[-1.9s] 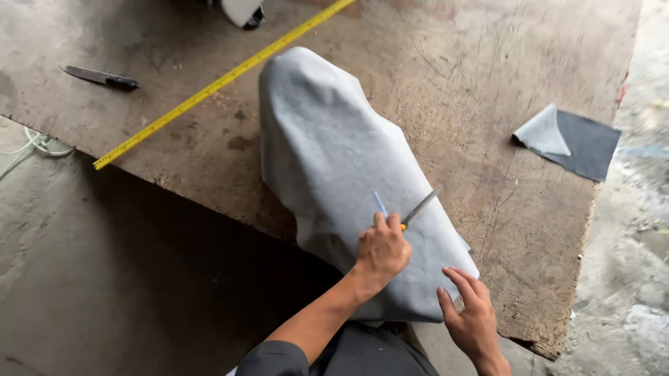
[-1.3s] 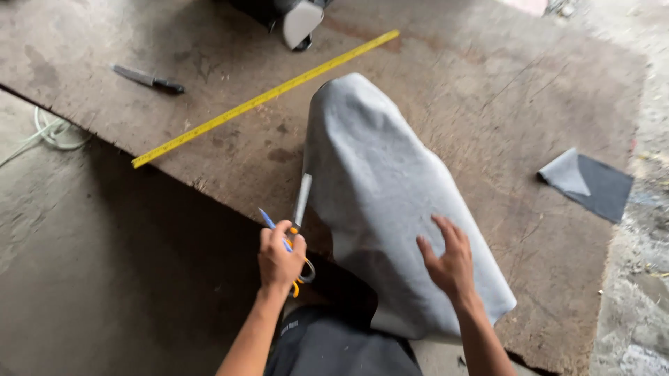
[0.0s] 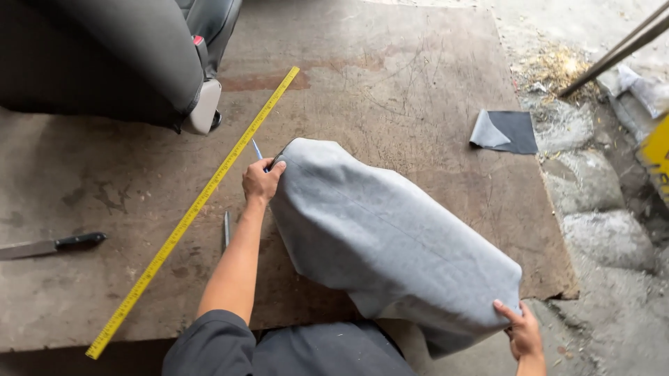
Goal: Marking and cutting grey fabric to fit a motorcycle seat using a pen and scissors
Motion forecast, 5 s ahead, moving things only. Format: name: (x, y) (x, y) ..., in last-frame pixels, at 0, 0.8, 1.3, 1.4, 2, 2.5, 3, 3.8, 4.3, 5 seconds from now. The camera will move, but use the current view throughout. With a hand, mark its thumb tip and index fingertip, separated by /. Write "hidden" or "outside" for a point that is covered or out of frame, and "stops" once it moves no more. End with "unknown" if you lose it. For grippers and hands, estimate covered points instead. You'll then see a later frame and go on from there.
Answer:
grey fabric sheet: (392, 242) (399, 241) (364, 242) (361, 238) (366, 240) (366, 241) (361, 240) (322, 226) (308, 249) (313, 267)
black motorcycle seat: (278, 159) (275, 219) (278, 212) stops
blue pen: (259, 155) (251, 230) (256, 215) (256, 214) (256, 213) (252, 213) (254, 236) (258, 270) (251, 270) (249, 314)
left hand: (283, 163)/(277, 162) (279, 231)/(268, 228) (282, 232)/(273, 229) (281, 233)/(274, 230) (274, 230)/(273, 233) (272, 230)/(269, 232) (280, 262)/(269, 250) (274, 288)/(269, 280) (269, 279)/(261, 281) (254, 315)/(253, 301)
right hand: (497, 302)/(502, 297) (475, 212)/(493, 199) (292, 235)/(291, 214) (293, 235)/(292, 214) (283, 241)/(289, 215) (279, 243)/(289, 215) (280, 266)/(290, 222) (290, 273)/(286, 216) (276, 276)/(272, 221) (277, 273)/(277, 227)

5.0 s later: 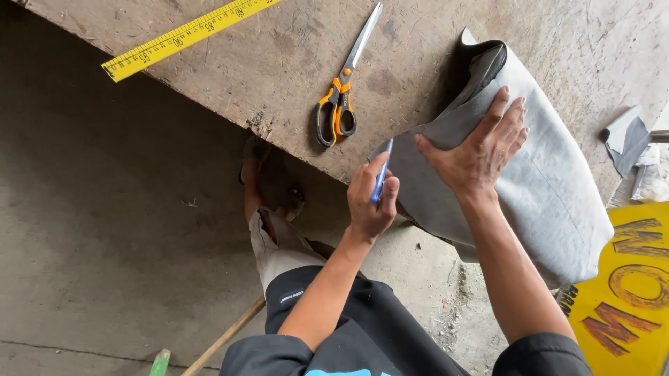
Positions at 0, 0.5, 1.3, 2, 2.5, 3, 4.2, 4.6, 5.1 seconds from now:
grey fabric sheet: (523, 172) (528, 183) (507, 161) (508, 167) (522, 168) (523, 167) (529, 166) (536, 164) (562, 167)
blue pen: (382, 172) (378, 156) (403, 135) (378, 150) (385, 150) (389, 148) (398, 146) (405, 140) (414, 130)
left hand: (396, 179)/(392, 159) (388, 159)/(396, 146) (406, 139)/(409, 130) (388, 147)/(393, 127) (392, 151)/(400, 146) (397, 145)/(406, 145) (404, 143)/(418, 143) (412, 139)/(425, 141) (421, 135)/(432, 131)
right hand: (416, 142)/(505, 88) (416, 142)/(508, 88) (421, 149)/(477, 78) (415, 134)/(480, 85) (419, 140)/(480, 86) (417, 138)/(480, 85) (419, 146)/(486, 85) (419, 136)/(490, 88) (420, 139)/(502, 89)

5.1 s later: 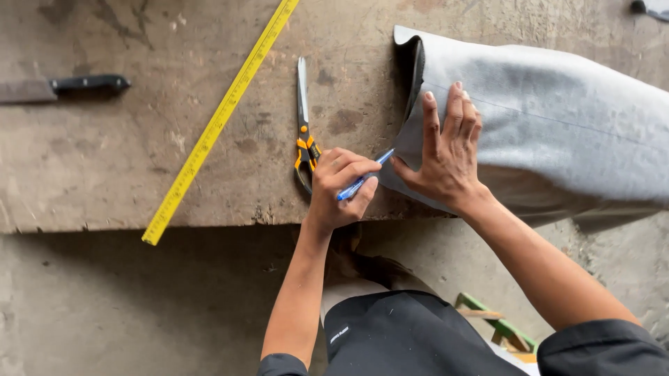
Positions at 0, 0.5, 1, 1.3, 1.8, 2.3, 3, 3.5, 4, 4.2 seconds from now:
grey fabric sheet: (538, 125) (573, 131) (589, 146) (584, 142) (574, 137) (568, 136) (573, 137) (574, 133) stops
blue pen: (365, 175) (375, 162) (389, 131) (390, 149) (377, 166) (375, 168) (376, 167) (376, 162) (378, 158) (380, 150)
left hand: (374, 175)/(381, 168) (380, 166)/(387, 158) (396, 129)/(403, 122) (392, 150)/(404, 144) (379, 168)/(394, 165) (378, 168)/(394, 166) (377, 169)/(392, 168) (378, 163)/(394, 161) (378, 158)/(393, 158) (380, 154)/(396, 153)
right hand: (395, 158)/(430, 91) (409, 156)/(428, 96) (413, 147)/(429, 100) (417, 147)/(432, 97) (398, 159)/(425, 98) (393, 156)/(428, 98) stops

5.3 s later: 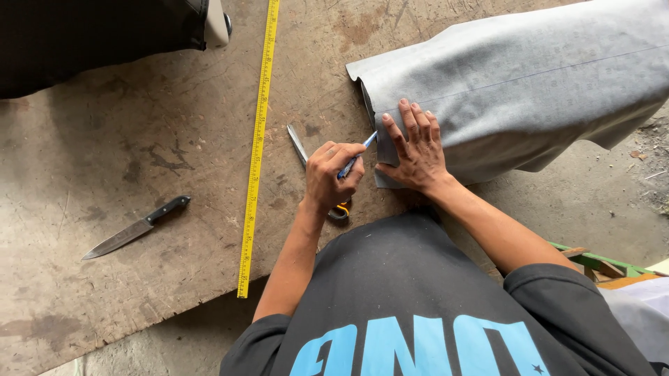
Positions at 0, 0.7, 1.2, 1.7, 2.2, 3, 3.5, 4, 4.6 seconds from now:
grey fabric sheet: (507, 86) (508, 88) (510, 92) (506, 93) (506, 92) (501, 90) (501, 89) (506, 93) (535, 67)
blue pen: (356, 156) (356, 143) (359, 150) (362, 174) (365, 184) (367, 182) (354, 193) (315, 201) (309, 193)
left hand: (358, 156)/(368, 150) (356, 144)/(364, 138) (358, 150)/(368, 145) (362, 175)/(373, 170) (367, 186)/(374, 181) (370, 184)/(374, 179) (361, 192)/(367, 186) (324, 196)/(325, 192) (317, 190)/(295, 181)
right hand: (382, 166)/(385, 114) (382, 167)/(383, 116) (384, 168)/(383, 116) (394, 172)/(383, 115) (393, 168)/(382, 115) (392, 167)/(382, 115) (395, 172)/(381, 114) (402, 123)/(405, 90) (403, 51)/(412, 24)

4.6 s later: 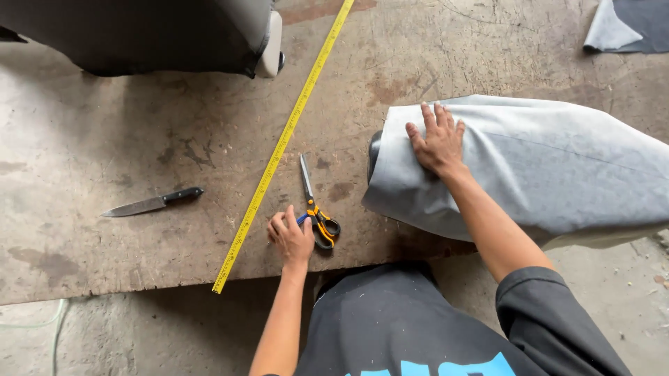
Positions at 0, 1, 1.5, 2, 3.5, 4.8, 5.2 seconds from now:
grey fabric sheet: (517, 169) (520, 185) (510, 186) (492, 185) (477, 201) (482, 202) (485, 200)
orange and black scissors: (314, 208) (320, 225) (345, 286) (352, 317) (375, 304) (382, 302) (384, 297)
blue pen: (299, 220) (288, 230) stops
left hand: (308, 220)/(291, 207) (325, 242)/(314, 242) (345, 309)/(346, 306) (371, 339)/(361, 334) (384, 331)/(377, 333) (395, 333)/(386, 334) (394, 323)/(388, 323)
right hand: (407, 126)/(423, 106) (412, 233)/(405, 238) (394, 248)/(388, 255) (378, 256)/(376, 259) (378, 267)/(381, 263) (382, 268)/(385, 270) (385, 273)/(388, 273)

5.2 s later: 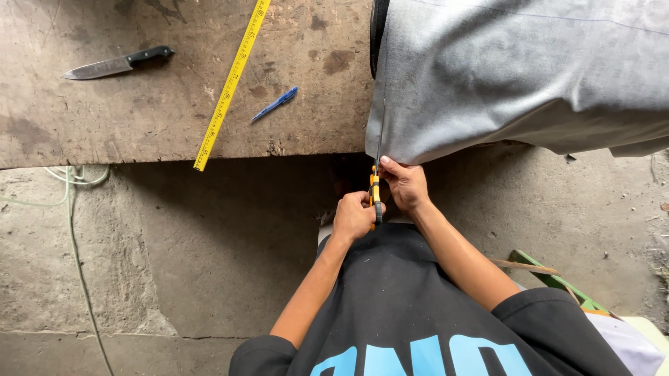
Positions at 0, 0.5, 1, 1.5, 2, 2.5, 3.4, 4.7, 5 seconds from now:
grey fabric sheet: (517, 71) (517, 68) (523, 61) (527, 58) (528, 58) (528, 57) (527, 60) (534, 61) (533, 63)
orange and black scissors: (375, 175) (376, 175) (379, 165) (381, 159) (381, 157) (382, 155) (382, 155) (384, 146) (384, 145)
left hand: (384, 207)/(377, 208) (383, 207)/(381, 210) (384, 198)/(381, 201) (390, 190)/(384, 194) (389, 189)/(386, 194) (390, 186)/(385, 192) (391, 185)/(387, 191) (392, 176)/(388, 180) (394, 174)/(390, 179)
right hand: (381, 158)/(384, 159) (382, 159)/(384, 163) (381, 160)/(385, 165) (383, 162)/(387, 164) (384, 162)/(388, 170) (382, 166)/(387, 173) (385, 171)/(389, 168) (391, 179)/(396, 184) (392, 181)/(397, 186)

